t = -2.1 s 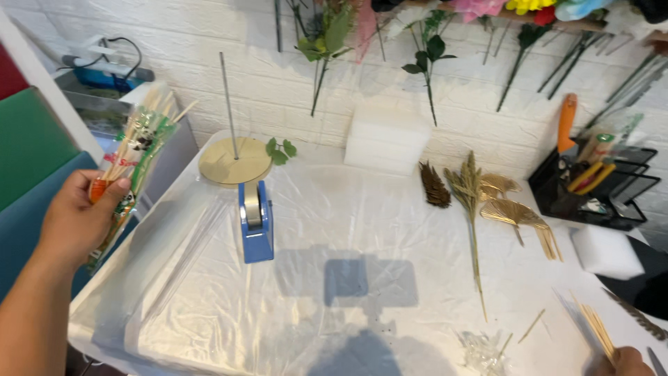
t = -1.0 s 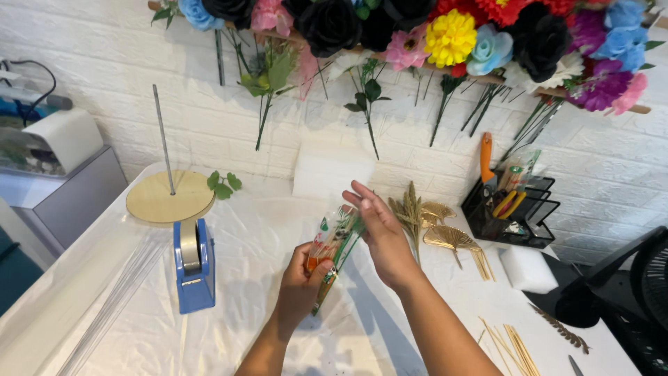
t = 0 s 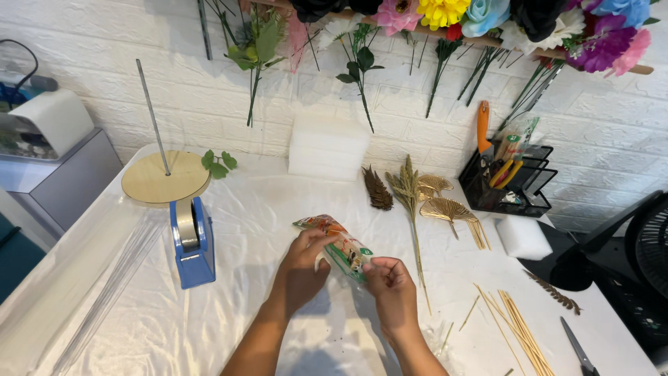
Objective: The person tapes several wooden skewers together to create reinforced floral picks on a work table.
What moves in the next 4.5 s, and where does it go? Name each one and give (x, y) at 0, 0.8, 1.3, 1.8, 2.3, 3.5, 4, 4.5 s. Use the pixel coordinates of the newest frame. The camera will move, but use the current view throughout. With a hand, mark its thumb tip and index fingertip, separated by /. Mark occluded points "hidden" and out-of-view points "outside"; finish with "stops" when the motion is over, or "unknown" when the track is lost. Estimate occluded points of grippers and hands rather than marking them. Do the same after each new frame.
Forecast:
plastic packet of wooden skewers: (338, 244) (334, 241) (345, 242) (341, 238) (342, 238) (351, 236) (346, 231) (348, 239)
single wooden skewer: hidden hidden (506, 316) (465, 280) (397, 294) (444, 302) (413, 259) (424, 307)
left hand: (321, 259)/(333, 233) (334, 249)/(337, 241) (344, 286)/(344, 252) (334, 284)/(336, 255) (337, 287)/(334, 266) (365, 271)/(366, 265) (362, 265)/(365, 265) (366, 274)/(363, 262)
right hand: (367, 267)/(373, 262) (460, 285)/(463, 269) (534, 345)/(532, 346) (492, 317)/(489, 307) (419, 329)/(417, 325) (435, 337)/(431, 310) (379, 263)/(383, 259) (445, 330)/(448, 324)

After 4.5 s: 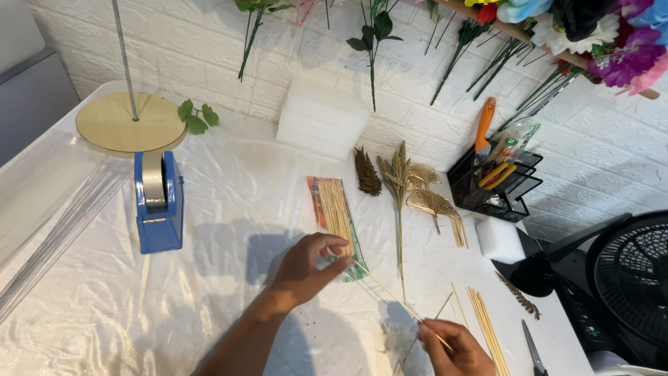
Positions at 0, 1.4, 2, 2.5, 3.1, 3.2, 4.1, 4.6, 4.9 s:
plastic packet of wooden skewers: (335, 225) (339, 220) (338, 224) (340, 224) (338, 224) (339, 226) (333, 226) (346, 224) (353, 220)
crumpled clear plastic with a stem piece: (402, 345) (402, 345) (402, 345) (393, 336) (318, 286) (211, 292) (163, 296) stops
left hand: (349, 265)/(347, 251) (344, 263)/(345, 256) (342, 259)/(346, 254) (342, 264)/(349, 255) (349, 270)/(353, 260) (348, 268)/(353, 260) (346, 265)/(345, 262) (346, 265)/(348, 264) (366, 255)/(365, 252)
right hand: (420, 329)/(423, 323) (352, 271)/(353, 268) (392, 350)/(413, 312) (400, 349)/(396, 331) (314, 305)/(325, 265) (229, 299)/(235, 262) (195, 280)/(175, 269) (484, 332)/(482, 327) (474, 357)/(480, 360)

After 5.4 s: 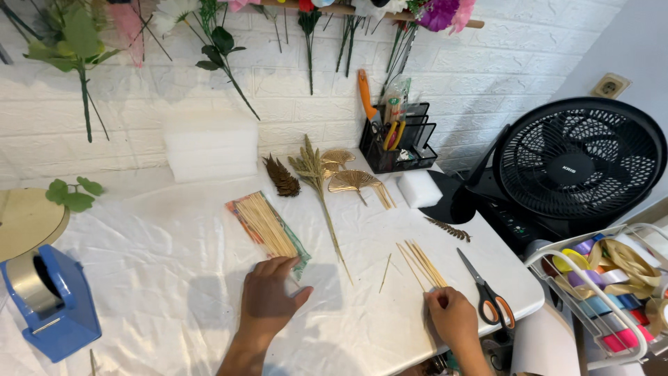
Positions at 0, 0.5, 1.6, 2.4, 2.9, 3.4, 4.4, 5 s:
plastic packet of wooden skewers: (267, 230) (264, 230) (266, 242) (267, 240) (276, 241) (275, 239) stops
single wooden skewer: (415, 275) (413, 281) (364, 294) (295, 279) hidden hidden hidden hidden
single wooden skewer: hidden hidden hidden hidden hidden hidden (390, 282) (310, 291)
left hand: (306, 287)/(298, 259) (288, 276)/(297, 260) (299, 271)/(301, 261) (295, 269)/(296, 260) (305, 279)/(307, 271) (295, 275)/(301, 267) (302, 270)/(299, 267) (298, 269)/(297, 265)
right hand: (429, 294)/(431, 302) (427, 295)/(433, 301) (345, 289)/(349, 284) (317, 292)/(311, 285) (307, 280)/(313, 288) (436, 277)/(439, 276) (385, 286)/(387, 279) (327, 302)/(328, 298)

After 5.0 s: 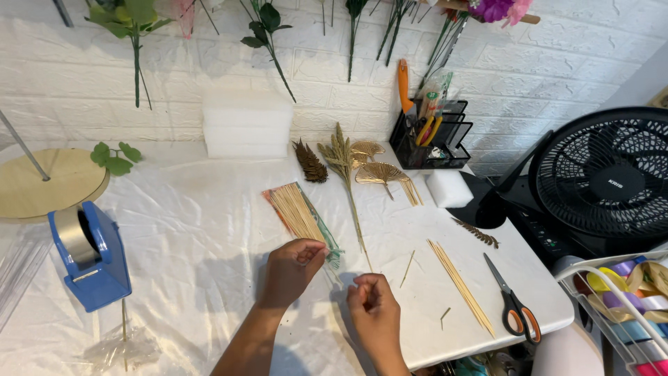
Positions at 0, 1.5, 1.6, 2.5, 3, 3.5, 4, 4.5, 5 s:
single wooden skewer: hidden hidden hidden (469, 276) (379, 282) (339, 275) hidden hidden hidden
right hand: (352, 288)/(353, 283) (413, 272)/(412, 267) (463, 278)/(467, 275) (481, 274)/(477, 280) (366, 277)/(371, 278) (347, 288)/(353, 294) (332, 288)/(331, 283) (443, 265)/(442, 265) (471, 272)/(468, 277)

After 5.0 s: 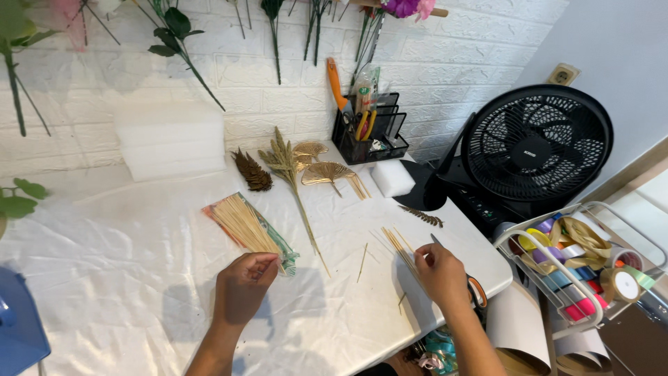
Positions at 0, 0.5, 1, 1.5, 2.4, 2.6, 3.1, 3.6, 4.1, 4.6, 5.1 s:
single wooden skewer: (413, 252) (364, 273) (308, 287) (300, 285) hidden hidden hidden hidden hidden hidden hidden
single wooden skewer: (416, 262) (416, 262) (416, 262) (416, 262) (416, 262) (416, 262) (416, 262) (424, 252) (392, 254) (273, 254) (303, 289)
left hand: (276, 262)/(277, 258) (275, 263)/(276, 259) (274, 264)/(274, 259) (273, 265)/(274, 258) (275, 269)/(276, 263) (266, 265)/(269, 258) (268, 261)/(271, 255) (267, 260)/(269, 255) (269, 260)/(272, 254) (271, 266)/(280, 258) (260, 253)/(266, 255)
right hand: (418, 256)/(416, 260) (364, 275)/(365, 274) (329, 300)/(323, 298) (322, 308)/(316, 294) (283, 271)/(278, 265) (290, 284)/(287, 263) (436, 273)/(432, 276) (432, 270)/(435, 274) (388, 253)/(382, 242) (287, 271)/(292, 266) (338, 317)/(337, 312)

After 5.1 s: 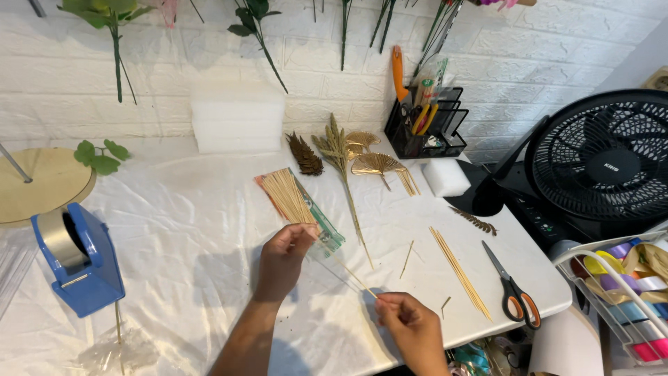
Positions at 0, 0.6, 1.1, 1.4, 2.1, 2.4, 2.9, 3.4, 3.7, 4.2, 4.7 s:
single wooden skewer: (350, 273) (356, 281) (352, 281) (336, 268) hidden hidden hidden hidden hidden hidden hidden
single wooden skewer: hidden hidden hidden hidden hidden hidden hidden (470, 255) (447, 272) (360, 277) (334, 270)
left hand: (310, 233)/(315, 235) (319, 252)/(319, 247) (311, 243)/(312, 241) (321, 250)/(322, 247) (325, 253)/(323, 247) (321, 252)/(320, 245) stops
right hand: (379, 307)/(377, 302) (391, 324)/(391, 326) (391, 327)/(391, 330) (351, 287)/(354, 289) (326, 259)/(325, 258) (434, 266)/(435, 260) (467, 281)/(467, 287) (467, 265)/(466, 269) (432, 271)/(435, 269) (346, 270)/(344, 264) (333, 276)/(325, 266)

